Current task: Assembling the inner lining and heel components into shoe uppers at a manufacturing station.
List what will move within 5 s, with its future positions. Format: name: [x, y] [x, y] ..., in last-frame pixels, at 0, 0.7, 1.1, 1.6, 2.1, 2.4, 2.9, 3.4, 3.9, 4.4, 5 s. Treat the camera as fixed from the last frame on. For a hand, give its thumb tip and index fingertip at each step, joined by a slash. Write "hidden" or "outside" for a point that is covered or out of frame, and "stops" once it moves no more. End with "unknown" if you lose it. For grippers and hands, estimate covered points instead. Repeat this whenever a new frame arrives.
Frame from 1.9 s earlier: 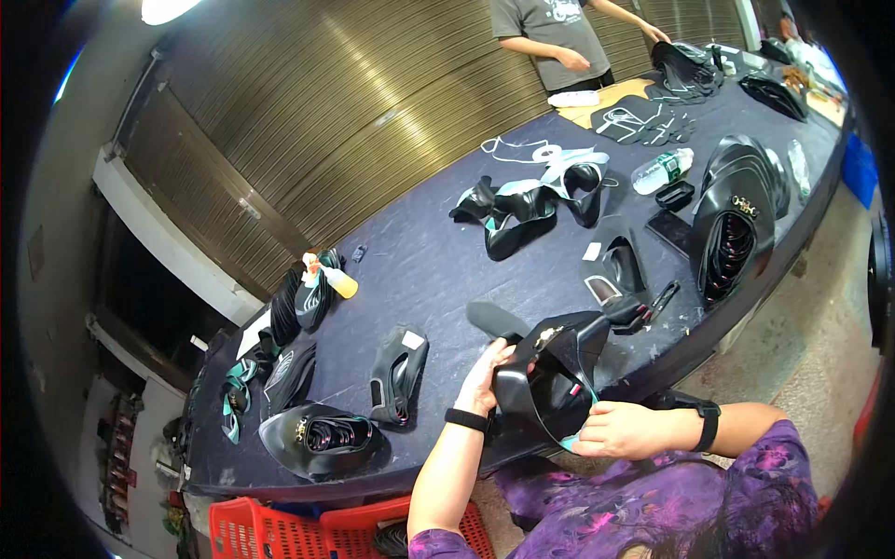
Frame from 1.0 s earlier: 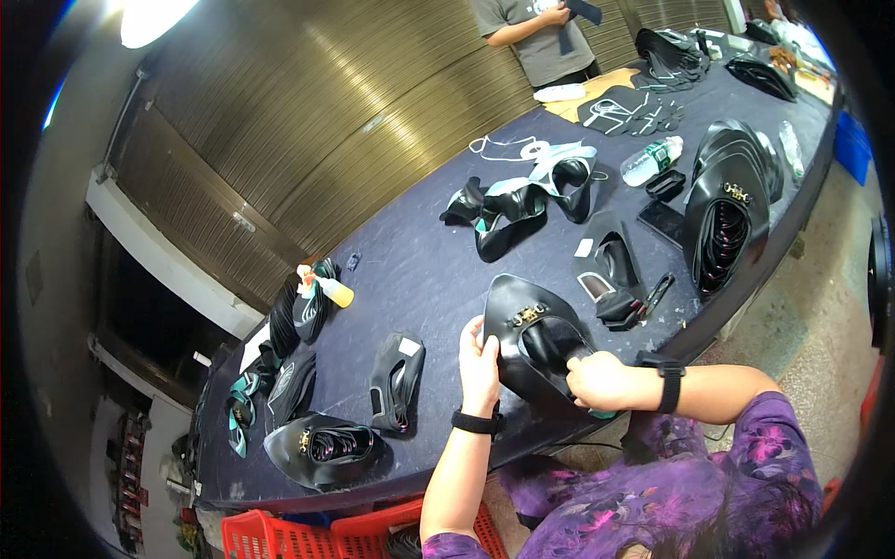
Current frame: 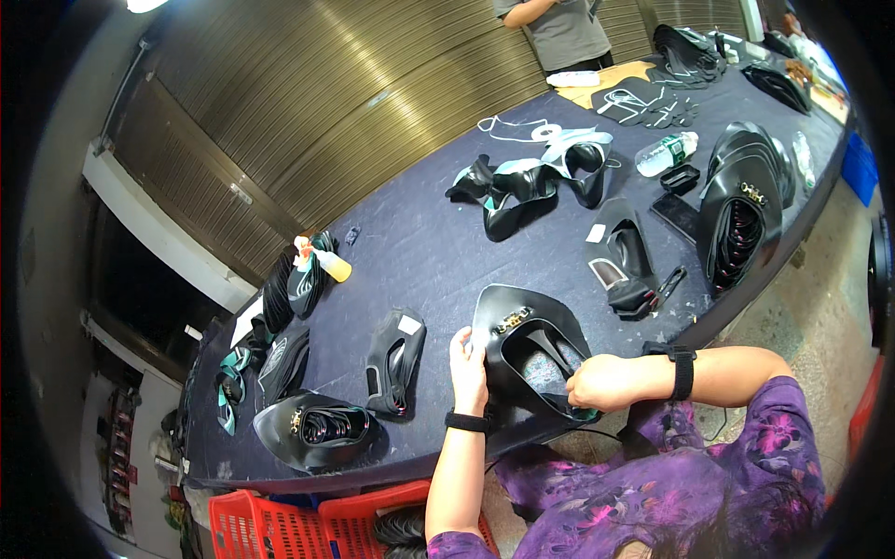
black leather shoe upper with gold buckle: [531, 347] [546, 336] [538, 350] [551, 349] [552, 356] [548, 359] [529, 379] stops
left hand: [482, 343]/[470, 328] [496, 327]/[488, 306] [489, 352]/[485, 335] [570, 387]/[577, 365] [612, 422]/[602, 402] [599, 431]/[585, 409] [550, 447]/[543, 432] [539, 443]/[531, 433] [542, 441]/[535, 435] [543, 435]/[537, 426] [539, 429]/[537, 423]
right hand: [586, 407]/[585, 402] [584, 389]/[595, 387] [588, 397]/[599, 394] [592, 408]/[602, 397] [627, 413]/[611, 398] [614, 423]/[597, 408] [568, 446]/[551, 427] [554, 445]/[539, 423] [555, 445]/[539, 422] [552, 437]/[544, 417] [549, 438]/[545, 417]

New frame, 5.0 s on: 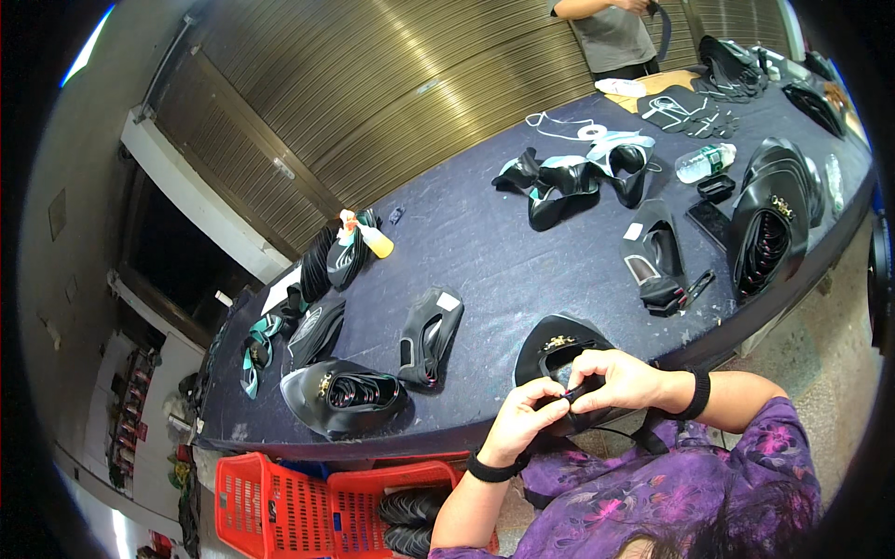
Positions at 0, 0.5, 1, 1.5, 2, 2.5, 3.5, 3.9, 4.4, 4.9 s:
black leather shoe upper with gold buckle: [561, 356] [582, 354] [636, 335] [643, 328] [643, 319] [613, 346] [613, 372] [619, 369] [614, 391] [602, 392]
left hand: [566, 406]/[565, 400] [579, 411]/[573, 414] [603, 377]/[593, 372] [610, 374]/[600, 363] [611, 376]/[603, 359] [601, 410]/[587, 406] [582, 429]/[574, 435] [590, 433]/[581, 438] [562, 400]/[560, 383] [545, 380]/[549, 362]
right hand: [576, 414]/[574, 394] [586, 420]/[580, 397] [577, 397]/[570, 379] [588, 393]/[579, 379] [640, 371]/[630, 366] [633, 390]/[619, 376] [637, 365]/[613, 369] [666, 355]/[631, 354] [654, 366]/[640, 359] [646, 372]/[626, 364]

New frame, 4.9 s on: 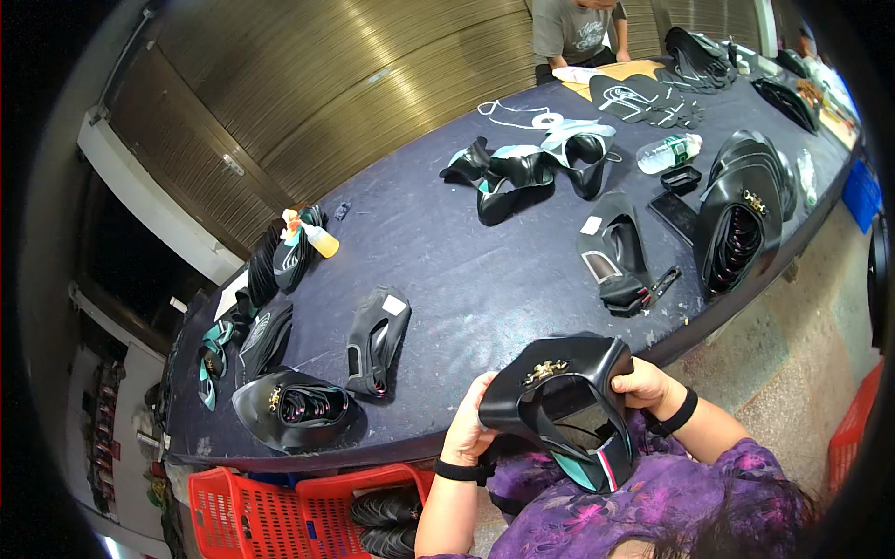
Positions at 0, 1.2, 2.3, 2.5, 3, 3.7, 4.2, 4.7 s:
black leather shoe upper with gold buckle: [562, 402] [537, 438] [550, 447] [548, 427] [554, 396] [552, 380] [547, 389] [560, 393]
left hand: [500, 392]/[502, 371] [505, 426]/[516, 405] [528, 406]/[509, 416] [486, 392]/[504, 414] [443, 367]/[495, 360] [481, 405]/[494, 393] [507, 415]/[530, 411] [550, 420]/[576, 403]
right hand: [609, 381]/[587, 371] [599, 450]/[578, 429] [613, 440]/[587, 453] [611, 428]/[587, 400] [611, 365]/[592, 338] [602, 337]/[593, 323] [607, 421]/[598, 378] [620, 462]/[621, 447]

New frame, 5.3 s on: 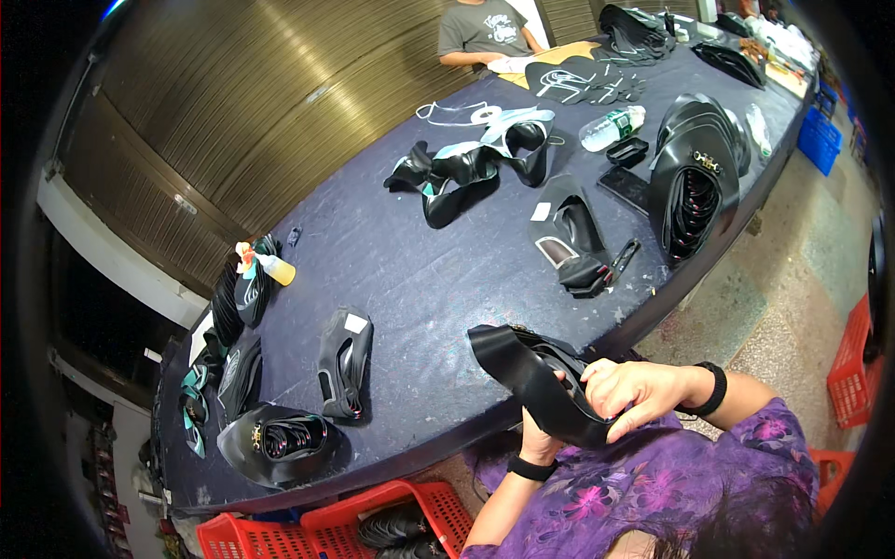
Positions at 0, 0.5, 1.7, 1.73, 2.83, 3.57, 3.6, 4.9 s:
black leather shoe upper with gold buckle: [538, 383] [544, 391] [545, 393] [546, 393] [570, 434] [575, 460] [576, 460] [546, 388]
left hand: [555, 394]/[555, 373] [525, 397]/[546, 372] [520, 401]/[523, 379] [520, 401]/[522, 381] [526, 476]/[568, 458] [573, 494]/[628, 481] [575, 495]/[630, 481] [501, 407]/[508, 389]
right hand: [612, 444]/[622, 422] [627, 434]/[640, 419] [611, 438]/[596, 413] [611, 439]/[596, 414] [616, 381]/[608, 371] [612, 431]/[601, 427] [612, 432]/[602, 428] [614, 367]/[572, 352]

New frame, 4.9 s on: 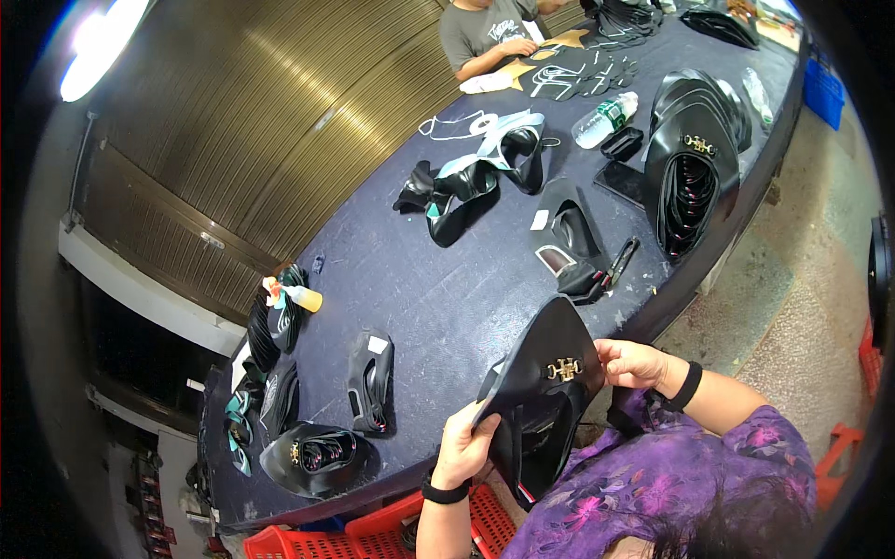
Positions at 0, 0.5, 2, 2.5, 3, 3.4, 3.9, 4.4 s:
black leather shoe upper with gold buckle: [543, 394] [530, 391] [533, 392] [525, 402] [524, 393] [534, 391] [540, 377] [528, 383]
left hand: [498, 414]/[504, 397] [485, 394]/[485, 375] [479, 413]/[480, 391] [473, 399]/[474, 387] [483, 418]/[475, 398] [490, 409]/[483, 388] [511, 432]/[489, 408] [535, 456]/[529, 451]
right hand: [610, 371]/[571, 356] [607, 364]/[569, 353] [591, 362]/[558, 370] [580, 367]/[574, 353] [579, 370]/[562, 363] [598, 358]/[571, 365] [565, 334]/[550, 343] [579, 343]/[551, 355]

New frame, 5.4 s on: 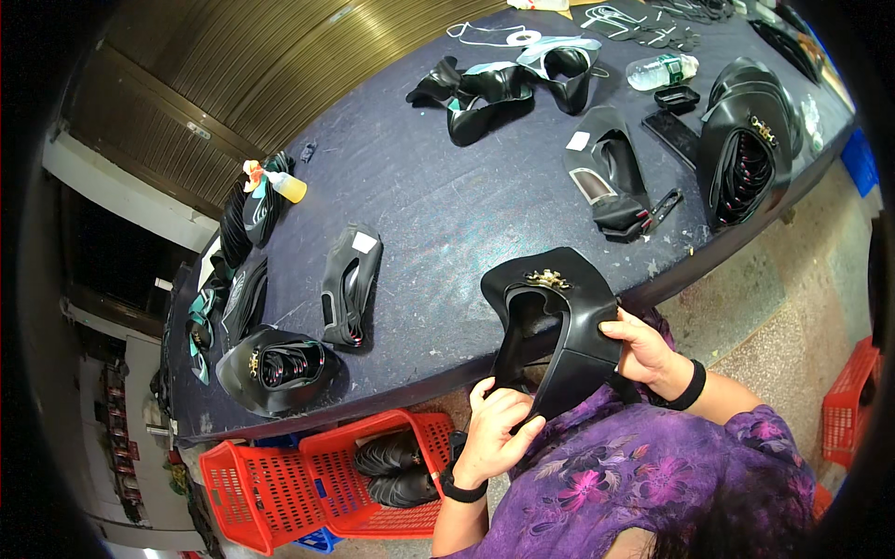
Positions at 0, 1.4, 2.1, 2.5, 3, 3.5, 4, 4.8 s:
black leather shoe upper with gold buckle: [552, 324] [548, 325] [540, 337] [543, 341] [538, 338] [576, 410] [592, 457] [555, 343]
left hand: [541, 422]/[533, 415] [480, 303]/[494, 285] [470, 328]/[497, 314] [499, 352]/[516, 329] [486, 338]/[502, 333] [539, 430]/[550, 398] [574, 480]/[565, 474] [481, 336]/[518, 331]
right hand: [602, 328]/[584, 305] [598, 317]/[581, 265] [597, 322]/[564, 301] [602, 327]/[570, 308] [601, 327]/[569, 306] [619, 396]/[591, 354] [656, 474]/[626, 493] [592, 308]/[562, 272]

